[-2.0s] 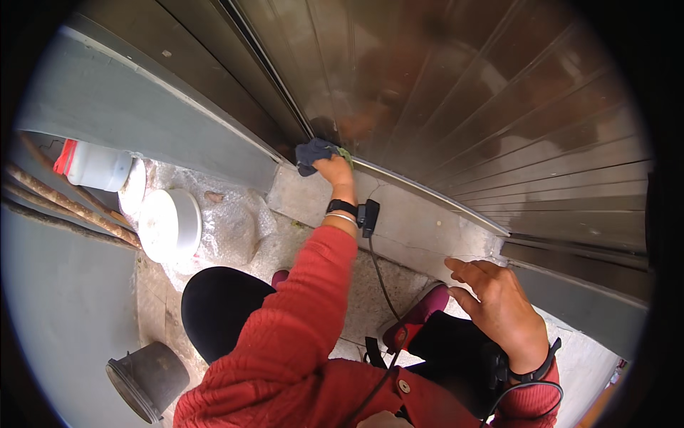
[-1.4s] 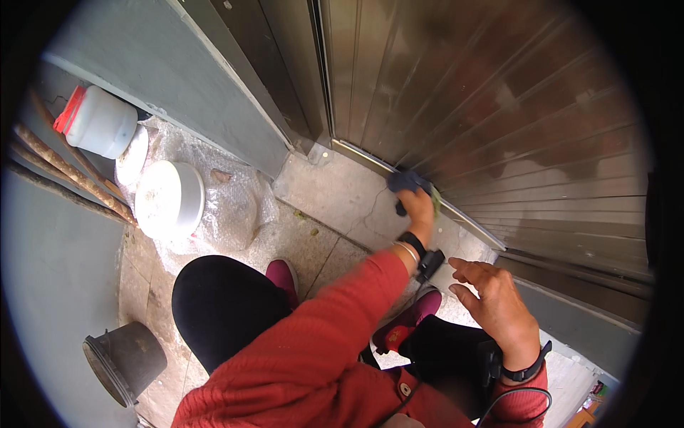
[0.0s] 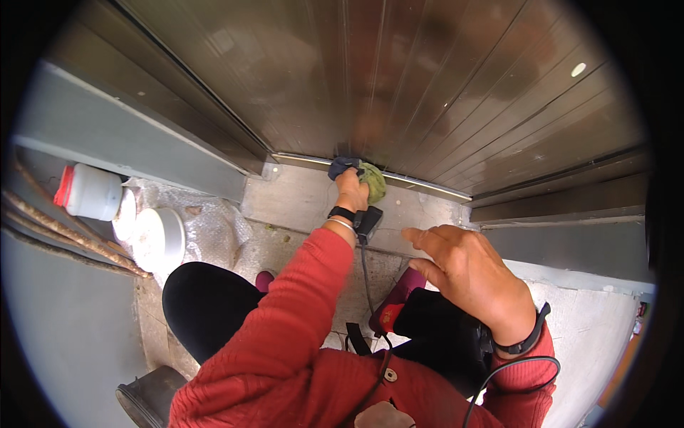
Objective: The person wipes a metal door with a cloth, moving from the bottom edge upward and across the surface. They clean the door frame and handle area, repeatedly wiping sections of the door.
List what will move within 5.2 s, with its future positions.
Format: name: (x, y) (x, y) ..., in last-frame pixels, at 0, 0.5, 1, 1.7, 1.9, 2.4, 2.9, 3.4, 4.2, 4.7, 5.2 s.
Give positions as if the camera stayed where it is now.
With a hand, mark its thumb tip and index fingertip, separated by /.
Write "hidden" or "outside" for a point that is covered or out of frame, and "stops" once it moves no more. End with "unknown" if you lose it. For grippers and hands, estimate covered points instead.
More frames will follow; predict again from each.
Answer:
dark blue and green cloth: (357, 174) (302, 180) (321, 177) (161, 55) hidden (199, 19) (303, 148) (276, 123) (293, 146) (252, 90) hidden
left hand: (360, 167)/(358, 162) (291, 176)/(292, 162) (303, 162)/(318, 139) (129, 37)/(140, 17) unknown
right hand: (419, 265)/(411, 235) (388, 218)/(383, 191) (349, 189)/(355, 153) (381, 148)/(380, 130) (390, 172)/(387, 150) (413, 233)/(401, 219) (414, 239)/(406, 229) (413, 235)/(405, 228) (415, 236)/(410, 228) (400, 237)/(394, 227) (408, 240)/(406, 226)

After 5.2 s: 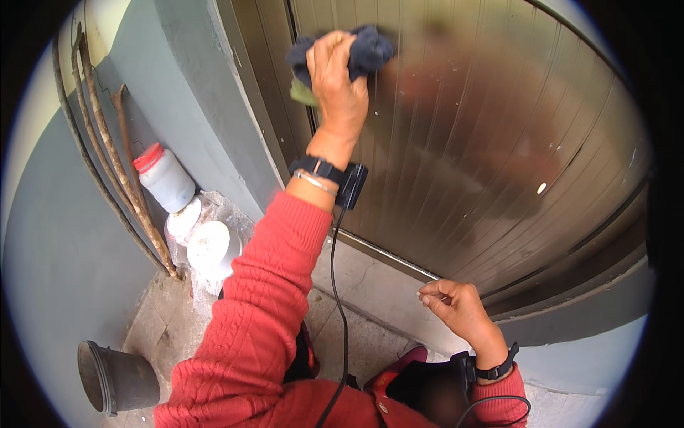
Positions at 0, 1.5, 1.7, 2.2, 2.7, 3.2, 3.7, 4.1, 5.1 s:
dark blue and green cloth: (342, 59) (356, 120) (353, 118) (356, 123) (360, 75) (390, 151) (395, 56) (389, 206) (460, 7)
left hand: (353, 70)/(361, 37) (367, 109)/(342, 89) (365, 109)/(340, 92) (366, 118)/(346, 95) (370, 67)/(346, 47) (384, 157)/(384, 129) (418, 58)/(420, 19) (388, 211)/(412, 186) (485, 32)/outside
right hand: (425, 300)/(425, 292) (429, 292)/(431, 284) (430, 292)/(430, 285) (431, 292)/(433, 283) (429, 286)/(434, 281) (429, 283)/(431, 280) (439, 288)/(441, 282) (431, 295)/(433, 288) (439, 295)/(440, 287)

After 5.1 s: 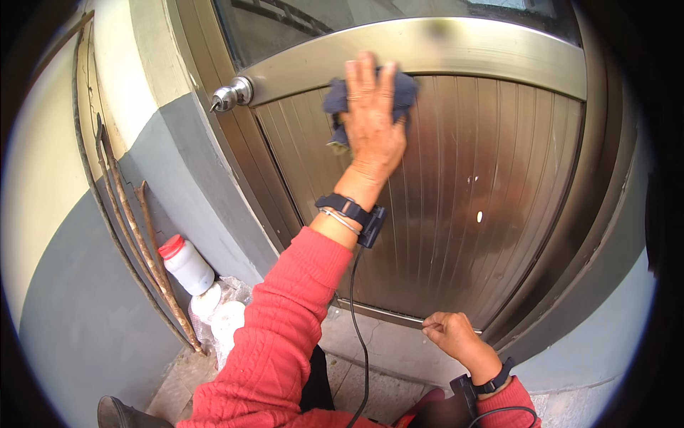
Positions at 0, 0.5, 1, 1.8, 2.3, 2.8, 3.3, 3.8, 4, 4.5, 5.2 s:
dark blue and green cloth: (369, 102) (408, 102) (395, 98) (268, 83) (511, 57) (271, 82) (463, 62) (265, 86) (302, 82) (224, 81) (223, 85)
left hand: (395, 111)/(394, 62) (409, 109)/(445, 83) (412, 107)/(433, 67) (275, 89)/(279, 46) (534, 72)/(553, 53) (289, 82)/(274, 48) (476, 73)/(507, 50) (278, 82)/(262, 53) (314, 96)/(311, 53) (234, 65)/(240, 55) (245, 65)/(251, 54)
right hand: (425, 332)/(426, 325) (416, 329)/(417, 323) (418, 332)/(419, 327) (417, 335)/(419, 330) (403, 325)/(405, 320) (414, 331)/(417, 328) (409, 328)/(412, 324) (413, 334)/(416, 331) (412, 334)/(416, 330) (417, 335)/(421, 331) (412, 339)/(415, 336)

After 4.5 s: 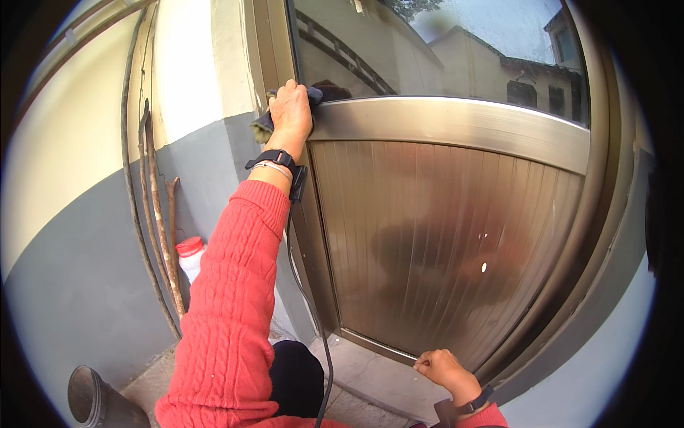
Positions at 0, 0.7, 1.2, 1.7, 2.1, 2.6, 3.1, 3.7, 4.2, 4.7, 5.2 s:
dark blue and green cloth: (286, 110) (285, 113) (380, 109) (542, 123) (562, 154) (553, 227) (508, 305) (582, 97) (594, 218) (607, 69) (602, 114)
left hand: (299, 98)/(304, 90) (308, 101)/(315, 91) (382, 98)/(392, 84) (564, 127)/(578, 118) (570, 159)/(592, 155) (564, 252)/(578, 248) (511, 333)/(523, 331) (583, 80)/(600, 73) (591, 202)/(615, 196) unknown
right hand: (413, 367)/(416, 364) (408, 370)/(410, 368) (406, 368)/(408, 366) (397, 362)/(398, 359) (396, 363)/(399, 360) (389, 389)/(395, 383) (393, 388)/(400, 382) (398, 380)/(402, 376) (399, 380)/(404, 376) (403, 375)/(407, 373) (405, 373)/(408, 368)

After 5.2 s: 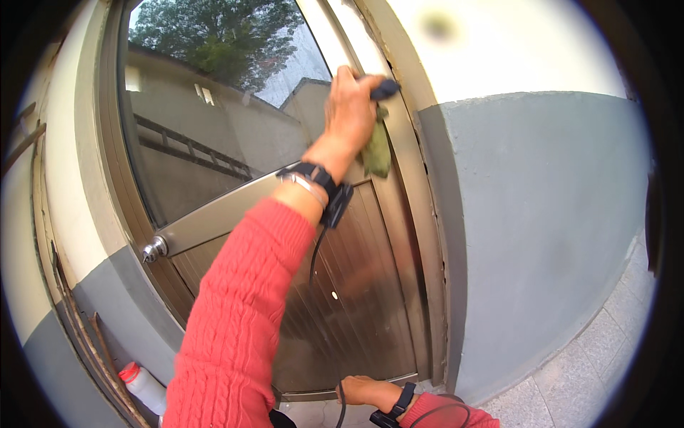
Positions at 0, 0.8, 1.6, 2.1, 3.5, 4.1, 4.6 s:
dark blue and green cloth: (373, 112) (345, 147) (330, 97) (334, 85) (390, 308) (350, 231) (376, 313)
left hand: (371, 99)/(383, 81) (354, 136)/(370, 124) (338, 66)/(341, 57) (332, 64)/(335, 46) (410, 324)/(423, 316) (360, 230)/(381, 216) (398, 327)/(407, 318)
right hand: (338, 402)/(341, 397) (342, 402)/(344, 393) (344, 401)/(344, 395) (342, 397)/(343, 390) (343, 400)/(341, 400) (339, 411)/(341, 409) (340, 418)/(345, 417)

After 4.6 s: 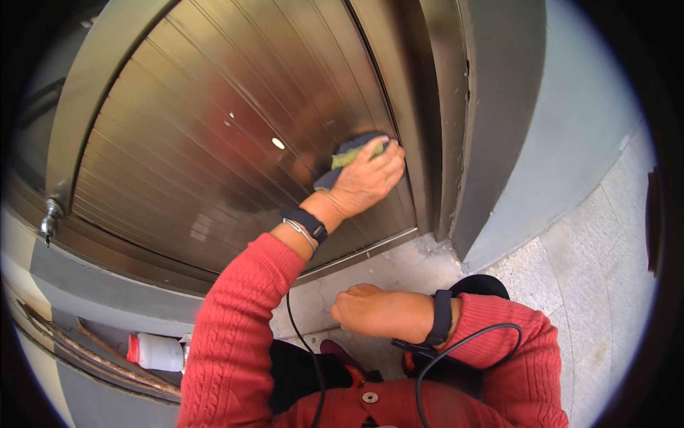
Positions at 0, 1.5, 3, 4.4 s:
dark blue and green cloth: (354, 158) (343, 213) (183, 127) (275, 193)
left hand: (390, 175)/(401, 160) (364, 224)/(381, 208) (214, 127)/(221, 101) (264, 174)/(265, 144)
right hand: (345, 323)/(350, 319) (353, 324)/(357, 317) (343, 320)/(354, 309) (285, 249)/(288, 166)

